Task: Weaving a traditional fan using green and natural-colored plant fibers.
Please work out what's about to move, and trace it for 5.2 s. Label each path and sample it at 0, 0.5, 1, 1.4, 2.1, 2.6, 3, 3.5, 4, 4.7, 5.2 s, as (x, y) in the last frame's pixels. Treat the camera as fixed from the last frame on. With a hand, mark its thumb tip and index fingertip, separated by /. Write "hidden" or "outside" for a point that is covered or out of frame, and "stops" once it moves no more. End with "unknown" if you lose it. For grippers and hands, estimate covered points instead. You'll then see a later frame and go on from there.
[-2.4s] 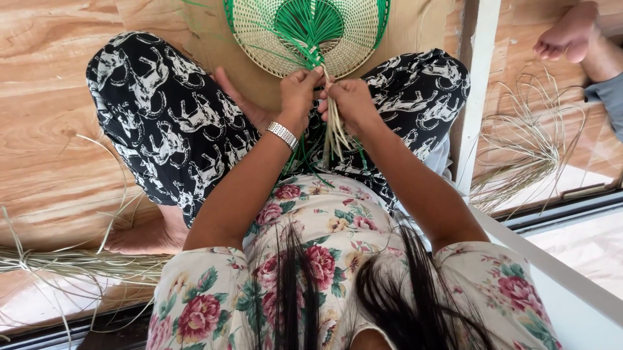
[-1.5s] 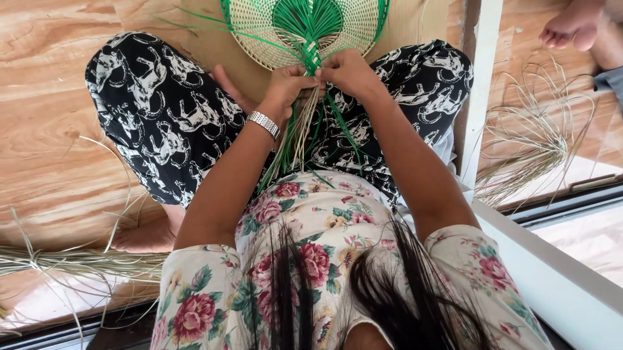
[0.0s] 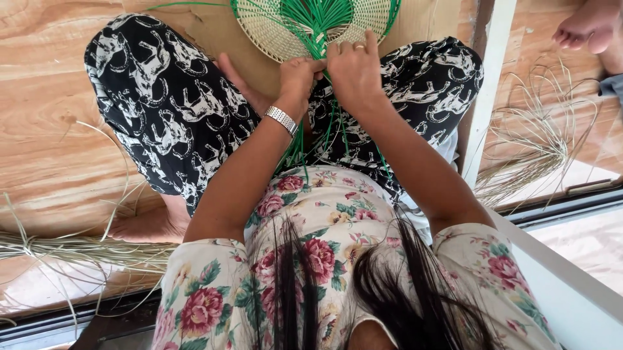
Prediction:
green and cream woven fan: (316, 14) (313, 14) (311, 18) (319, 20) (326, 19) (317, 14) (309, 9) (312, 10) (313, 7) (321, 15) outside
left hand: (322, 63)/(316, 69) (321, 63)/(319, 67) (326, 66)/(324, 64) (327, 74)/(324, 69) (326, 77)/(324, 76) (318, 73)/(313, 78) (314, 72)/(310, 77) (310, 75)/(311, 76) (305, 75)/(306, 76) (300, 68)/(301, 70) (315, 59)/(298, 55)
right hand: (343, 68)/(342, 47) (323, 66)/(338, 66) (334, 83)/(327, 86) (343, 70)/(342, 63) (347, 86)/(344, 82) (420, 102)/(380, 109) (314, 72)/(315, 80) (323, 84)/(321, 83) (319, 73)/(322, 77) (319, 68)/(321, 72) (320, 60)/(325, 65)

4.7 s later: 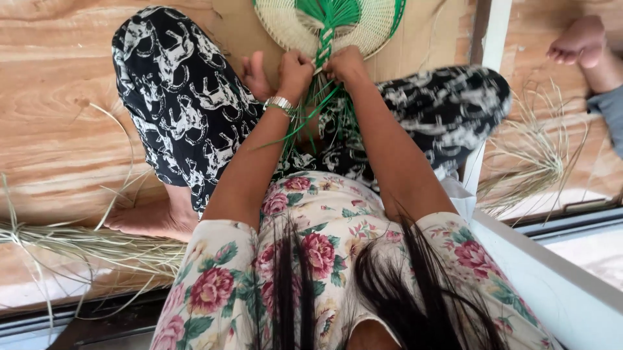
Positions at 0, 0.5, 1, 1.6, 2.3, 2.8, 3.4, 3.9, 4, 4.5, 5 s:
green and cream woven fan: (328, 14) outside outside outside outside stops
left hand: (306, 66)/(307, 68) (322, 57)/(305, 52) (314, 50)/(313, 48) (321, 50)/(315, 48) (323, 56)/(315, 56) (327, 53)/(318, 53) (323, 56)/(331, 16) (327, 58)/(330, 26) (325, 59)/(330, 25) (326, 55)/(332, 21) (326, 57)/(329, 27)
right hand: (326, 67)/(327, 70) (327, 58)/(332, 63) (333, 60)/(334, 63) (334, 60)/(336, 65) (334, 18)/(335, 13) (334, 13)/(336, 10) (337, 31)/(341, 29) (340, 33)/(347, 32) (340, 38)/(342, 19) (337, 58)/(335, 28) (342, 68)/(332, 40)

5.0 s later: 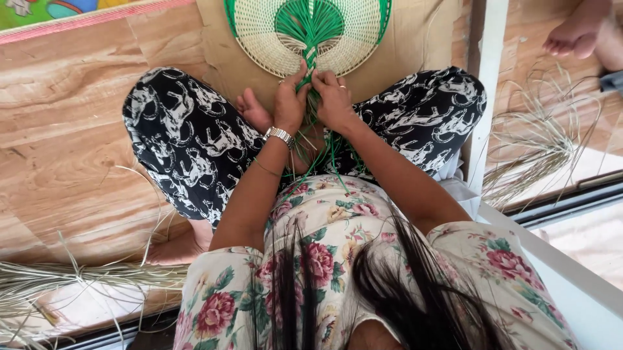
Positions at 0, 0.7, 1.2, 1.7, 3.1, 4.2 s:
green and cream woven fan: (310, 19) (310, 21) (310, 22) (312, 24) (308, 8) outside
left hand: (306, 90)/(305, 64) (308, 93)/(288, 83) (292, 91)/(285, 85) (304, 80)/(286, 82) (306, 85)/(301, 87) (306, 79)/(284, 56)
right hand: (323, 98)/(310, 74) (313, 88)/(319, 91) (312, 88)/(318, 91) (310, 89)/(315, 92) (317, 81)/(320, 86) (316, 67)/(318, 70)

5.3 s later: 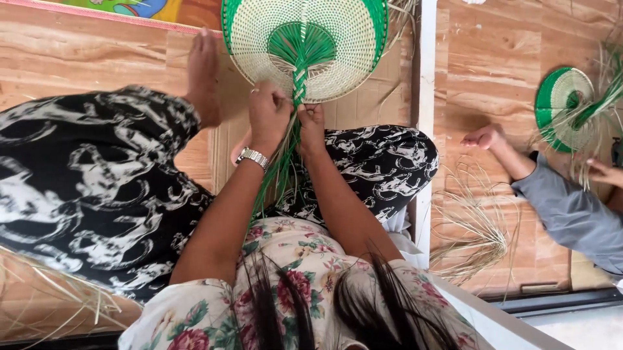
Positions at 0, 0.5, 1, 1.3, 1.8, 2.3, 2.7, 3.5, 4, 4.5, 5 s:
green and cream woven fan: (303, 41) (306, 47) outside outside outside (585, 10) (617, 36) outside outside outside outside
left hand: (287, 102)/(281, 100) (312, 110)/(311, 89) (443, 60)/(471, 47) (601, 94)/outside (533, 125)/(611, 132) (500, 152)/(552, 165) (527, 189)/(542, 189) (605, 125)/(621, 120) (601, 153)/outside (549, 154)/(571, 129) outside/(592, 104)
right hand: (305, 105)/(305, 108) (307, 113)/(308, 118) (454, 95)/(458, 100) (506, 140)/(521, 138) (534, 182)/(543, 183) (521, 186)/(519, 188) (509, 163)/(507, 163) (533, 134)/(538, 132) (556, 118)/(559, 116) (574, 121)/(579, 116) (551, 116)/(566, 110)

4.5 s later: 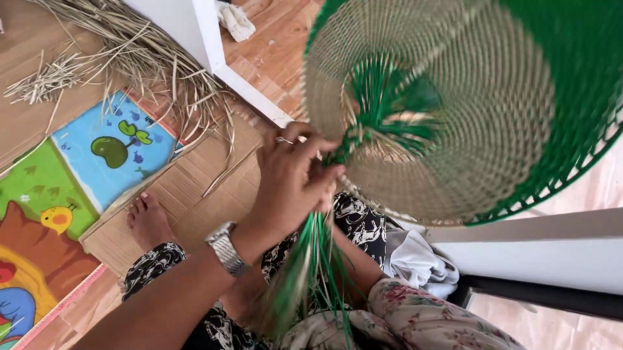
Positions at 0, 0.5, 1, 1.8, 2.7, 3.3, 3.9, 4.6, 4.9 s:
green and cream woven fan: (428, 92) (258, 65) (187, 98) (195, 84) (275, 91) (284, 92) (222, 59) (311, 77) (315, 65)
left hand: (342, 169)/(334, 149) (331, 161)/(324, 134) (342, 177)/(346, 167) (304, 165)/(319, 174) (310, 178)/(310, 153) (308, 169)/(290, 134) (229, 194)/(228, 171) (245, 138)/(223, 135) (266, 137)/(241, 133)
right hand: (339, 120)/(338, 116) (317, 157)/(318, 150) (315, 192)/(305, 177) (320, 185)/(349, 152) (320, 163)/(337, 143) (308, 158)/(307, 140) (231, 190)/(217, 193) (274, 135)/(253, 136) (289, 126)/(265, 133)

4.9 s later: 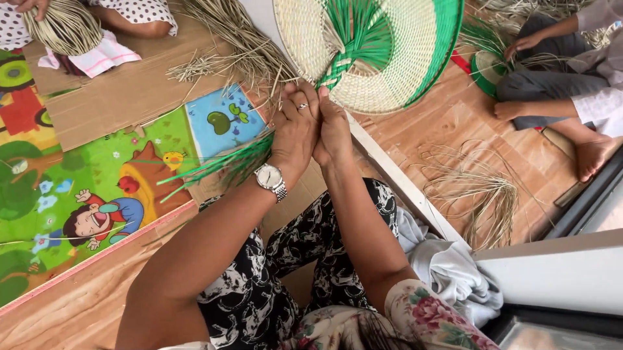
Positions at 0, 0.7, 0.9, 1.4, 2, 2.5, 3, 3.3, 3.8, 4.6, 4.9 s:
green and cream woven fan: (365, 37) (315, 52) (298, 67) (276, 84) (273, 90) (271, 96) (305, 75) (294, 57) (232, 76) (237, 131) (234, 126)
left hand: (317, 91)/(298, 80) (369, 120)/(397, 106) (369, 137)/(391, 114) (357, 146)/(369, 131) (357, 144)/(365, 141) (355, 143)/(363, 146) (347, 113)/(358, 106) (309, 137)/(295, 159) (271, 145)/(258, 137) (253, 168)/(252, 182) (253, 164)/(256, 179)
right hand: (335, 84)/(317, 87) (389, 117)/(392, 125) (384, 139)/(392, 145) (373, 154)/(381, 157) (365, 163)/(363, 150) (359, 159)/(369, 169) (382, 127)/(372, 143) (340, 120)/(322, 131) (257, 150)/(245, 166) (258, 182)/(252, 186) (255, 181)/(246, 187)

